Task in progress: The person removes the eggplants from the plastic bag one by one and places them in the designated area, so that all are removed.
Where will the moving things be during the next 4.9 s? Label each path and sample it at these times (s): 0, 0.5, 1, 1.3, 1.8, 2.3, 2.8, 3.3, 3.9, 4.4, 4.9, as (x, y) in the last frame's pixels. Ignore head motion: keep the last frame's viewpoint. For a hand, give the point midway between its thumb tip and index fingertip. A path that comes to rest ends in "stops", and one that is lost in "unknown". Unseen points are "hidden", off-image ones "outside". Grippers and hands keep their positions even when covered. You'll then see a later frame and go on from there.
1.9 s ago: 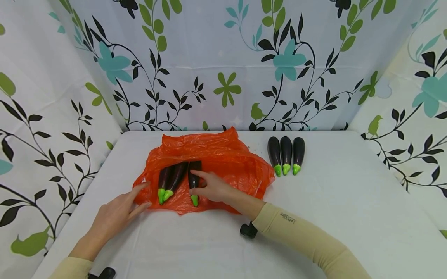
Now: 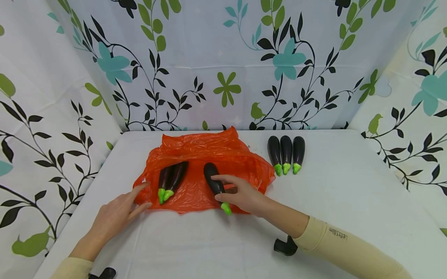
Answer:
dark purple eggplant with green stem: (216, 185) (242, 172) (280, 148) (297, 144) (311, 146) (313, 153) stops
right hand: (210, 187) (238, 174) (275, 148) (290, 141) (303, 143) (305, 150) (303, 153) (306, 146) (277, 147) (247, 164) (209, 177)

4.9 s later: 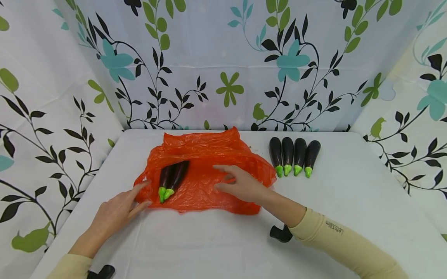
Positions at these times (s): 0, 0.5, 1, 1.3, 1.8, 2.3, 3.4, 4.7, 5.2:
dark purple eggplant with green stem: (177, 178) (177, 178) (177, 178) (177, 178) (177, 178) (177, 178) (196, 183) (245, 181) (273, 180)
right hand: (210, 177) (188, 177) (177, 176) (175, 176) (172, 178) (170, 180) (190, 185) (242, 185) (268, 183)

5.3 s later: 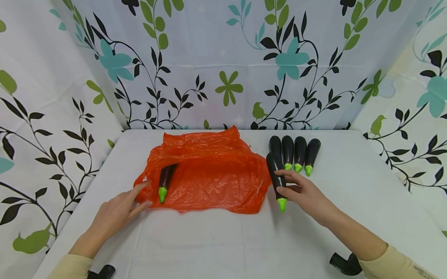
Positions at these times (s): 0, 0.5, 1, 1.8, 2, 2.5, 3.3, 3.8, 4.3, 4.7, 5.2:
dark purple eggplant with green stem: (277, 178) (288, 183) (289, 192) stops
right hand: (272, 181) (282, 184) (281, 193) (284, 188) (284, 182) (274, 170) (233, 163) (202, 169) (178, 173) (164, 175) (160, 176)

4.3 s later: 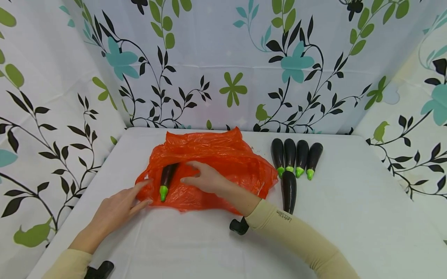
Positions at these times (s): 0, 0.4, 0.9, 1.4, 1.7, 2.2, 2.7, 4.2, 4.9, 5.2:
dark purple eggplant with green stem: (167, 178) (167, 178) (167, 178) (167, 179) (167, 179) (168, 179) (174, 179) (213, 185) (247, 180) (264, 178)
right hand: (180, 172) (166, 174) (162, 174) (158, 178) (158, 179) (159, 179) (163, 179) (207, 189) (241, 184) (259, 181)

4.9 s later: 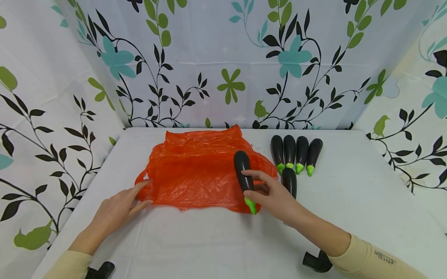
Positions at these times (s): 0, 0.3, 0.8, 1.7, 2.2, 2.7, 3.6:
dark purple eggplant with green stem: (246, 178) (264, 175) (295, 176) (306, 193) stops
right hand: (240, 182) (259, 179) (289, 176) (297, 194) (297, 196) (298, 195) (301, 187)

